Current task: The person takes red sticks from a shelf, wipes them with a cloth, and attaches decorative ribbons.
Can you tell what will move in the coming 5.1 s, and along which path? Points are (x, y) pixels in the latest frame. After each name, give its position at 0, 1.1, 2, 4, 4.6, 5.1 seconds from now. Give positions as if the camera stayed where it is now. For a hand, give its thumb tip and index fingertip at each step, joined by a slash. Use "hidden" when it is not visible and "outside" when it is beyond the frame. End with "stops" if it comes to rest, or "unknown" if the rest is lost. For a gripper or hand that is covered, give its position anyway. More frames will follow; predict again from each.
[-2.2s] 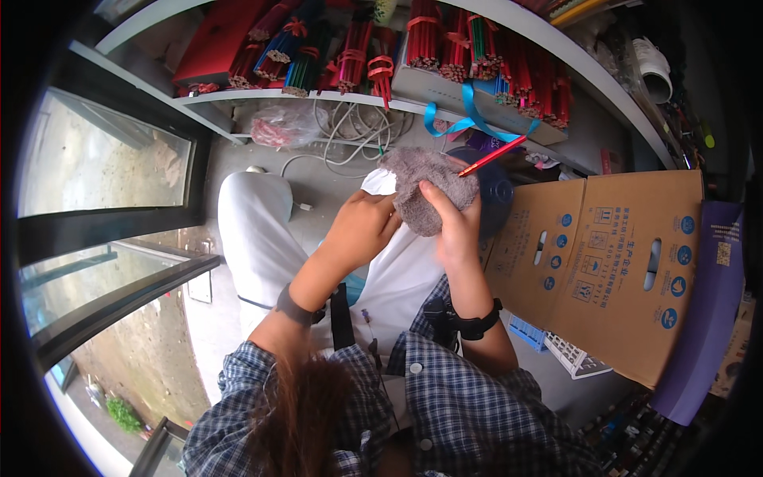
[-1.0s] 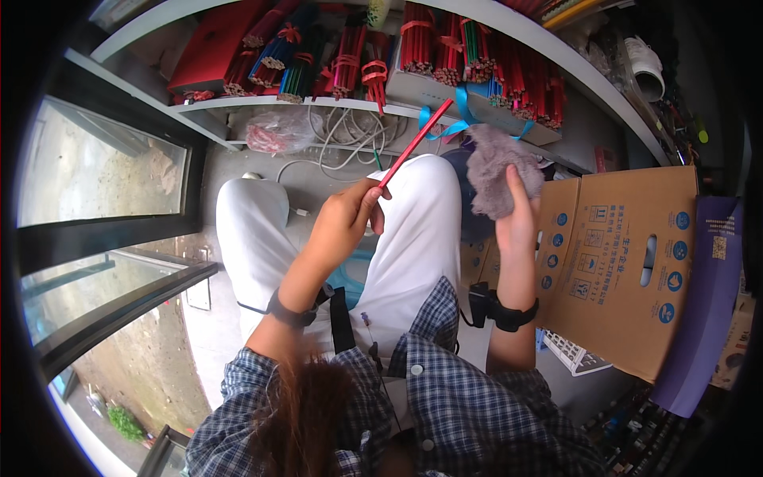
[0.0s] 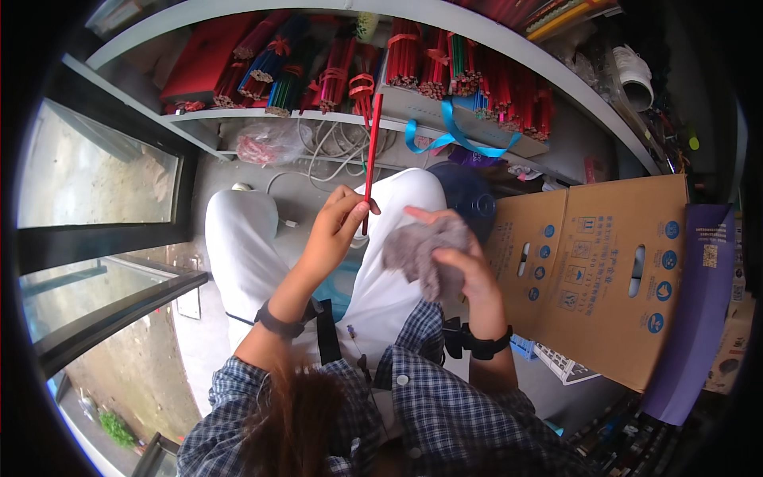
gray-purple cloth: (423, 253) (506, 128) (490, 256) (507, 195) (424, 214) (496, 197)
red pencil stick: hidden hidden hidden (428, 170) (453, 195) (433, 182)
left hand: (365, 204)/(373, 212) (361, 205)/(367, 200) (369, 117)/(371, 134) (373, 216)/(368, 219) (378, 233)/(381, 220) (380, 220)/(376, 220)
right hand: (440, 253)/(430, 222) (504, 111)/(512, 103) (496, 249)/(510, 236) (537, 190)/(523, 172) (441, 199)/(437, 183) (525, 194)/(511, 177)

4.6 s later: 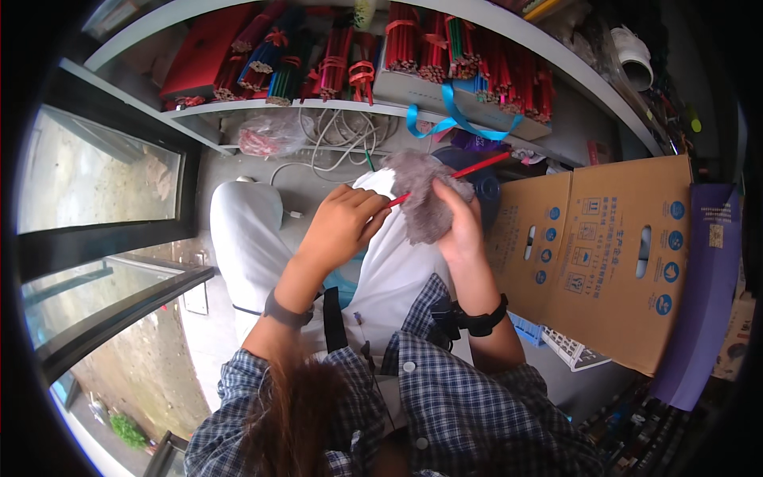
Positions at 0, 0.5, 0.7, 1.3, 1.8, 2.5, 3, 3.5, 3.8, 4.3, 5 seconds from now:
gray-purple cloth: (424, 197) (497, 178) (408, 204) (467, 161) (493, 151) (416, 199) (493, 199) (385, 262) (446, 221) (523, 129) (511, 132)
red pencil stick: (453, 176) (432, 164) (447, 176) (404, 194) (433, 183) (439, 179) (349, 129) (346, 152) (424, 138) hidden hidden
left hand: (379, 218)/(382, 204) (381, 204)/(377, 204) (389, 231)/(385, 223) (379, 210)/(389, 187) (385, 211)/(395, 193) (388, 213)/(384, 222) (361, 186)/(364, 192) (375, 195)/(382, 195) (368, 192)/(376, 182) (364, 193)/(365, 175) (374, 203)/(378, 193)
right hand: (441, 180)/(437, 165) (526, 174)/(511, 157) (422, 195)/(426, 173) (431, 191)/(427, 175) (485, 165)/(476, 149) (429, 184)/(428, 167) (513, 184)/(508, 170) (387, 253)/(377, 228) (454, 212)/(458, 188) (532, 112)/(538, 102) (516, 115)/(528, 98)

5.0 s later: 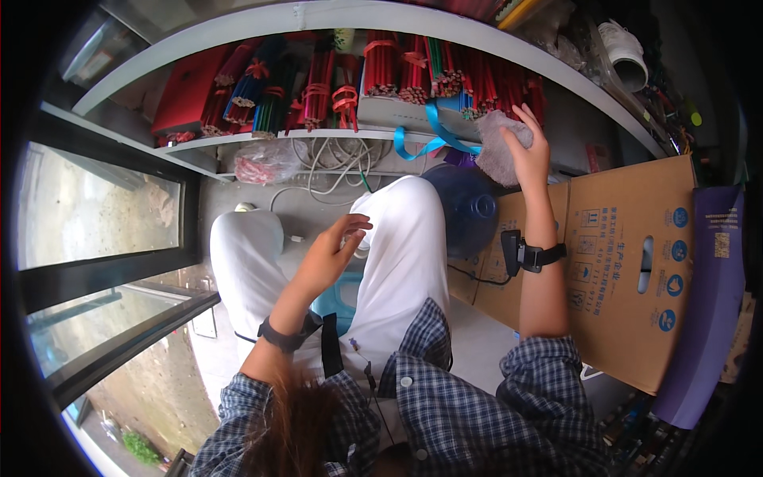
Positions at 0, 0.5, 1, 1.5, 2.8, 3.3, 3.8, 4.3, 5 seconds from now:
gray-purple cloth: (500, 147) (484, 162) (496, 148) (504, 152) (385, 169) (388, 176) (349, 156) (337, 145) (362, 183)
red pencil stick: hidden hidden hidden (343, 113) (392, 132) (372, 142) (325, 127) (280, 143) (379, 139)
red ribbon: (345, 99) (345, 99) (345, 99) (345, 99) (400, 121) (379, 110) (333, 107) stops
left hand: (361, 234)/(366, 223) (365, 138)/(346, 128) (356, 136)/(345, 122) (350, 126)/(339, 125) (361, 179)/(358, 169) (345, 184)/(338, 191) (308, 159)/(306, 164) (261, 175)/(262, 183) (346, 211)/(340, 219)
right hand: (502, 128)/(515, 109) (492, 147)/(509, 122) (498, 131)/(511, 106) (507, 134)/(520, 107) (388, 150)/(390, 140) (379, 164)/(387, 135) (330, 140)/(346, 108) (324, 133)/(351, 98) (366, 173)/(366, 154)

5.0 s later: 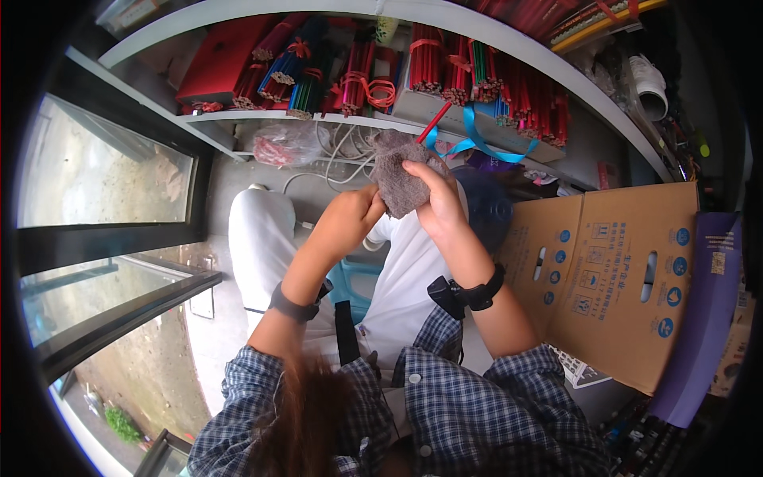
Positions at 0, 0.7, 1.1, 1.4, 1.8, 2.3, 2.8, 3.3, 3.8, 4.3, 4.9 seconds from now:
gray-purple cloth: (403, 173) (402, 198) (408, 192) (448, 159) (470, 139) (415, 181) (450, 158) (335, 73) stops
red pencil stick: (426, 132) (440, 168) (418, 167) (382, 195) (413, 177) (428, 153) (372, 152) (275, 132) (415, 131) (516, 198) (453, 185)
red ribbon: (379, 93) (379, 93) (379, 93) (379, 93) (379, 93) (379, 93) (379, 93) (379, 93) (379, 93) (381, 91) (391, 138)
left hand: (386, 198)/(376, 205) (393, 221)/(386, 223) (375, 190)/(367, 166) (379, 196)/(367, 173) (369, 201)/(362, 200) (361, 205)/(353, 207) (332, 182)/(336, 200) (291, 171)/(300, 165) (346, 177)/(347, 163) (380, 109)/(382, 93) (376, 128)/(381, 131)
right hand: (410, 164)/(409, 145) (420, 185)/(418, 164) (411, 196)/(423, 168) (414, 185)/(408, 170) (460, 158)/(453, 142) (385, 214)/(371, 192) (449, 165)/(450, 141) (318, 73)/(347, 33) (407, 132)/(400, 146) (515, 221)/(509, 205) (466, 217)/(467, 200)

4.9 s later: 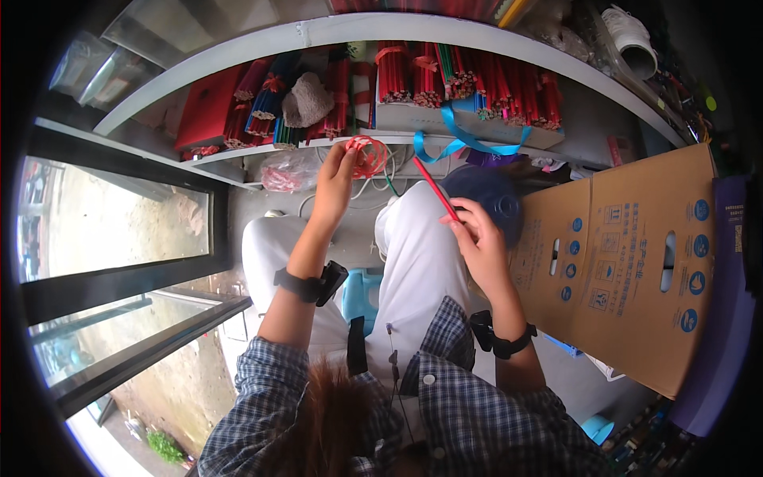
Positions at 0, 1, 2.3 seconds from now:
red pencil stick: (438, 192) (370, 182) (388, 225)
red ribbon: (367, 156) (366, 188) (377, 202)
left hand: (352, 148)/(360, 150) (357, 196)/(358, 170) (384, 206)/(386, 189)
right hand: (455, 223)/(455, 205) (381, 212)/(390, 205) (391, 207)/(387, 194)

